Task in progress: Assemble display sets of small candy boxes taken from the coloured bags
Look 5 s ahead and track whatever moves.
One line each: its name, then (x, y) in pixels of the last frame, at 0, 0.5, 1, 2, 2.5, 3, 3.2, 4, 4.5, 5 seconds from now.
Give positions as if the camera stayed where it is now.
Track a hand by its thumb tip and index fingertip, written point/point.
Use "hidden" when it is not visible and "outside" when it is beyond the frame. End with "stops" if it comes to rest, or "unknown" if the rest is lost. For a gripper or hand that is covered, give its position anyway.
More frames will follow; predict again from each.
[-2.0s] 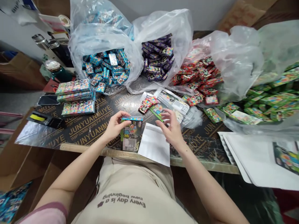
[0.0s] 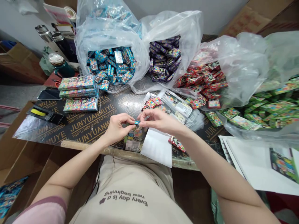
clear printed candy display box: (135, 137) (136, 137) (136, 133) (79, 89) stops
white sticker sheet: (157, 147) (157, 147) (157, 147) (152, 142) (157, 128) (152, 132) (153, 139) (152, 147) (178, 145) (177, 146)
red candy box: (177, 144) (177, 144) (177, 144) (177, 144) (177, 144) (177, 144) (177, 144) (177, 144) (209, 141) (182, 140)
left hand: (137, 125)/(135, 126) (139, 125)/(135, 127) (134, 130)/(133, 126) (148, 126)/(147, 129) (147, 132)/(145, 124) (140, 129)/(140, 128) (141, 129)/(139, 129) (145, 130)/(140, 129) (168, 131)/(166, 130) (161, 134)/(163, 128)
right hand: (138, 124)/(143, 125) (135, 124)/(142, 123) (143, 113)/(141, 111) (156, 145)/(153, 143) (165, 136)/(166, 127) (159, 133)/(157, 130) (163, 133)/(162, 135) (164, 133)/(161, 134) (201, 143)/(214, 137) (182, 123)/(189, 118)

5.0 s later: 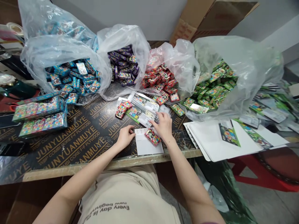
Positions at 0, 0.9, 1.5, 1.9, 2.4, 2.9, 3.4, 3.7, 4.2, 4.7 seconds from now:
white sticker sheet: (147, 143) (132, 147) stops
clear printed candy display box: (140, 116) (109, 129) (114, 138) (108, 148) (108, 142) (114, 131) (116, 130) (114, 124) (110, 142) (109, 136)
left hand: (135, 135)/(136, 129) (99, 120)/(118, 119) (110, 151)/(117, 134) (107, 142)/(114, 139) (103, 134)/(97, 144) (102, 139)/(111, 138) (108, 138)/(113, 135) (104, 135)/(109, 131) (108, 157)/(119, 141) (114, 145)/(112, 126)
right hand: (150, 121)/(155, 114) (117, 137)/(121, 139) (113, 146)/(114, 136) (114, 130)/(116, 118) (108, 144)/(109, 135) (116, 138)/(120, 135) (111, 139)/(117, 130) (112, 135)/(118, 125) (114, 129)/(118, 131) (109, 132)/(116, 127)

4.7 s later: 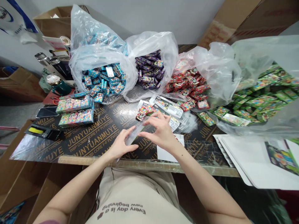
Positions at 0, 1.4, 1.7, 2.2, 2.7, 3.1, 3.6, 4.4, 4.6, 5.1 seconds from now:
clear printed candy display box: (133, 136) (132, 146) (132, 135) (140, 133) (138, 142) (137, 143) (138, 145) (114, 139) (113, 141) (105, 145)
blue candy box: hidden hidden hidden hidden hidden hidden (98, 98) (98, 98) (98, 98) (129, 127)
left hand: (138, 146)/(136, 127) (133, 137)/(136, 137) (131, 128)/(130, 134) (136, 136)/(137, 129) (134, 126)/(140, 126) (137, 137)/(135, 134) (136, 133)/(134, 132) (95, 134)/(92, 133) (112, 149)/(109, 132) (117, 155)/(125, 139)
right hand: (137, 132)/(143, 128) (138, 130)/(136, 121) (134, 142)/(132, 135) (141, 135)/(141, 130) (151, 120)/(142, 120) (144, 130)/(142, 129) (141, 130)/(141, 131) (104, 108)/(104, 95) (100, 104)/(98, 93) (134, 129)/(129, 122)

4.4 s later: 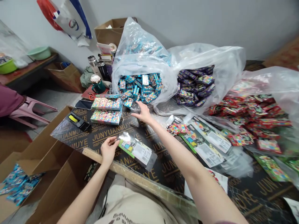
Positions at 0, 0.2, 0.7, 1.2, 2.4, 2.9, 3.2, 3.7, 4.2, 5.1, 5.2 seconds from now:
clear printed candy display box: (137, 151) (135, 151) (126, 152) (123, 152) (135, 153) (136, 146) (136, 145) (134, 143) (134, 148) (143, 157) (144, 155)
blue candy box: (128, 103) (128, 102) (155, 143) (160, 146) (155, 159) hidden hidden hidden hidden hidden hidden
purple candy box: hidden hidden hidden hidden hidden hidden hidden (167, 110) (160, 148) (166, 164) (164, 161)
left hand: (120, 139)/(117, 136) (132, 160)/(133, 141) (136, 168)/(148, 154) (136, 158)/(142, 139) (145, 162)/(153, 139) (146, 157)/(156, 138) (145, 156)/(155, 142) (145, 157)/(154, 143) (160, 146)/(156, 142) (147, 166)/(155, 141) (147, 165)/(153, 138)
right hand: (132, 114)/(136, 102) (129, 108)/(129, 98) (159, 146)/(155, 136) (156, 150)/(163, 136) (154, 165)/(150, 149) (171, 129)/(170, 125) (175, 99)/(187, 89) (166, 115)/(164, 104) (168, 144)/(161, 131) (166, 174)/(166, 153) (163, 174)/(170, 150)

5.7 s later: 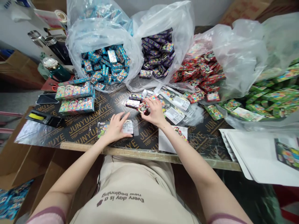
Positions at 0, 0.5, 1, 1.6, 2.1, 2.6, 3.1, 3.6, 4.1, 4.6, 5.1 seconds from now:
clear printed candy display box: (115, 129) (116, 128) (118, 129) (118, 128) (117, 127) (114, 128) (113, 127) (113, 127) (115, 127) (139, 124) (140, 131)
red candy box: (143, 108) (141, 128) (140, 130) hidden hidden hidden hidden hidden hidden hidden hidden
green candy box: (214, 113) (214, 113) (214, 113) (194, 115) (172, 118) (139, 131) (136, 129) (136, 130) (135, 127) hidden hidden
left hand: (132, 134)/(130, 113) (139, 127)/(138, 122) (126, 137)/(127, 113) (126, 133)/(128, 115) (152, 127)/(148, 120) (138, 125)/(138, 127) (141, 131)/(139, 126) (137, 130)/(131, 130) (121, 135)/(123, 113) (132, 112)/(134, 112) (137, 114)/(136, 110)
right hand: (141, 113)/(142, 100) (141, 134)/(139, 118) (138, 139)/(138, 121) (198, 103)/(218, 93) (168, 121)/(177, 106) (142, 140)/(141, 116) (137, 141)/(144, 115) (137, 140)/(136, 119) (135, 135)/(132, 119) (149, 104)/(149, 100) (147, 116)/(149, 109)

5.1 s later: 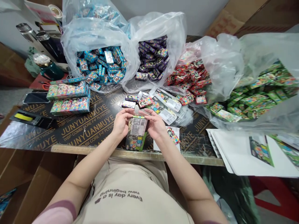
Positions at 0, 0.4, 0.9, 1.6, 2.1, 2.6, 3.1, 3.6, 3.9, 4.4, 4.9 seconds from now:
clear printed candy display box: (137, 133) (138, 133) (138, 133) (138, 133) (137, 134) (132, 131) (117, 128) (136, 132) (139, 134) (143, 136) (140, 137)
left hand: (134, 116)/(133, 112) (139, 114)/(136, 113) (138, 121)/(139, 122) (140, 121)/(136, 122) (135, 121)/(136, 123) (129, 116)/(133, 114) (126, 142)/(130, 133) (136, 123)/(136, 117) (141, 122)/(142, 122) (142, 129)/(148, 126) (142, 129)/(138, 129)
right hand: (144, 117)/(146, 111) (146, 115)/(147, 115) (161, 115)/(154, 114) (164, 126)/(164, 127) (136, 120)/(141, 120) (151, 116)/(149, 113) (157, 128)/(157, 130) (152, 118)/(156, 109) (147, 119)/(151, 111) (159, 126)/(158, 122) (140, 126)/(146, 126)

